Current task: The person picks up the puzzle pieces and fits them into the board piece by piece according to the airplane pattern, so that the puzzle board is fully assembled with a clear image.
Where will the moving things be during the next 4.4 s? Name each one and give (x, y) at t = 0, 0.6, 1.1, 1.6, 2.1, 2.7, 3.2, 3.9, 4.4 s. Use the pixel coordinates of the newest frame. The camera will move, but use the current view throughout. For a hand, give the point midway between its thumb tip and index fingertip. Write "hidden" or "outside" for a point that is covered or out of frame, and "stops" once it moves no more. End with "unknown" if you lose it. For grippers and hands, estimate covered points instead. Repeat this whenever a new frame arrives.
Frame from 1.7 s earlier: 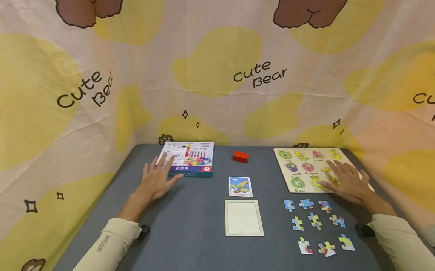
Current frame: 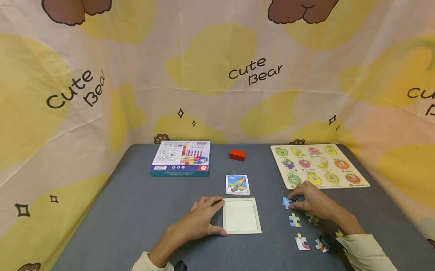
blue sky corner puzzle piece: (287, 202) (280, 201) (258, 199) (240, 204) (233, 206) stops
right hand: (285, 205) (279, 203) (257, 201) (240, 205) (233, 208) (230, 206) (230, 205) (249, 199) (277, 197)

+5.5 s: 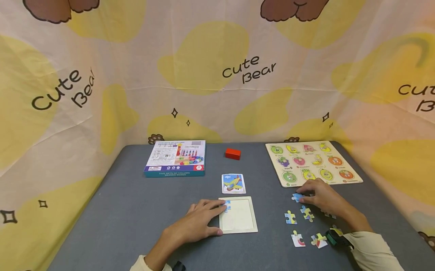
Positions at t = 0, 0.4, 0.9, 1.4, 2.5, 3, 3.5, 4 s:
blue sky edge puzzle piece: (298, 197) (298, 198) (299, 197) (283, 198) (242, 201) (235, 204) stops
right hand: (294, 198) (297, 199) (298, 202) (282, 202) (242, 203) (235, 206) stops

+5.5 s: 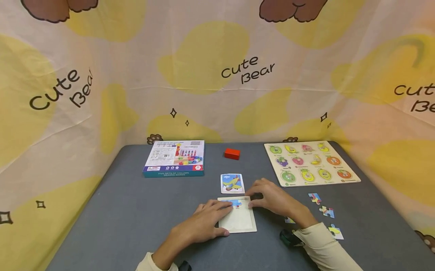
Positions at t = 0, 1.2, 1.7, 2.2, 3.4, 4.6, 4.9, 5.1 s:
blue puzzle piece with red airplane tail: (315, 198) (314, 198) (315, 197) (316, 197) (264, 196) (245, 204) stops
right hand: (244, 202) (308, 196) (313, 198) (314, 200) (262, 198) (242, 204) stops

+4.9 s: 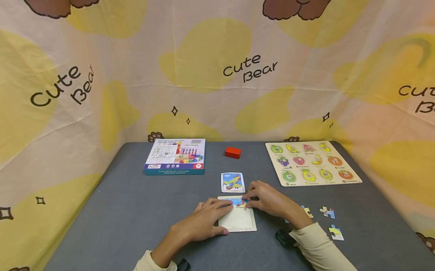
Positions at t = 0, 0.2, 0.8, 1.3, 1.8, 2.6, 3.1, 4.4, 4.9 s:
blue and yellow edge puzzle piece: (289, 217) (289, 217) (289, 217) (289, 217) (289, 217) (289, 217) (289, 217) (280, 209) (260, 206)
right hand: (242, 203) (242, 204) (242, 204) (242, 204) (242, 203) (271, 207) (286, 218) (280, 214) (261, 211)

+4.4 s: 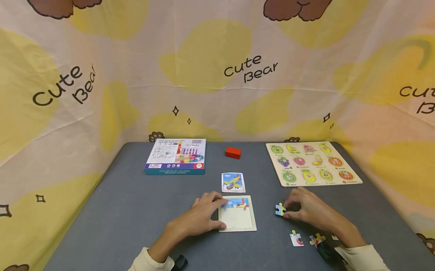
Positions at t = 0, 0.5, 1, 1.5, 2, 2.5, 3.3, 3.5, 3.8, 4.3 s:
blue and yellow edge puzzle piece: (280, 209) (260, 206) (244, 211) (243, 214) (244, 214) (242, 214) (229, 213) stops
right hand: (280, 214) (262, 211) (246, 215) (245, 216) (242, 213) (242, 216) (229, 215) stops

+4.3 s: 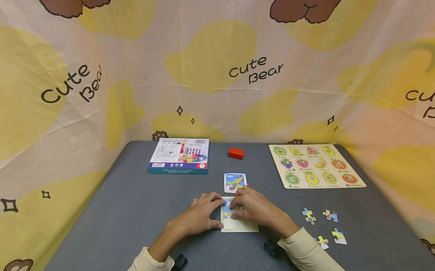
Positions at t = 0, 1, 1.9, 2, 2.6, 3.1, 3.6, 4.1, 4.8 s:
yellow airplane body puzzle piece: (309, 216) (309, 216) (309, 216) (309, 216) (310, 215) (309, 215) (307, 214) (284, 208) (251, 208)
right hand: (229, 214) (231, 214) (279, 207) (284, 208) (306, 215) (307, 218) (306, 218) (283, 211) (251, 209)

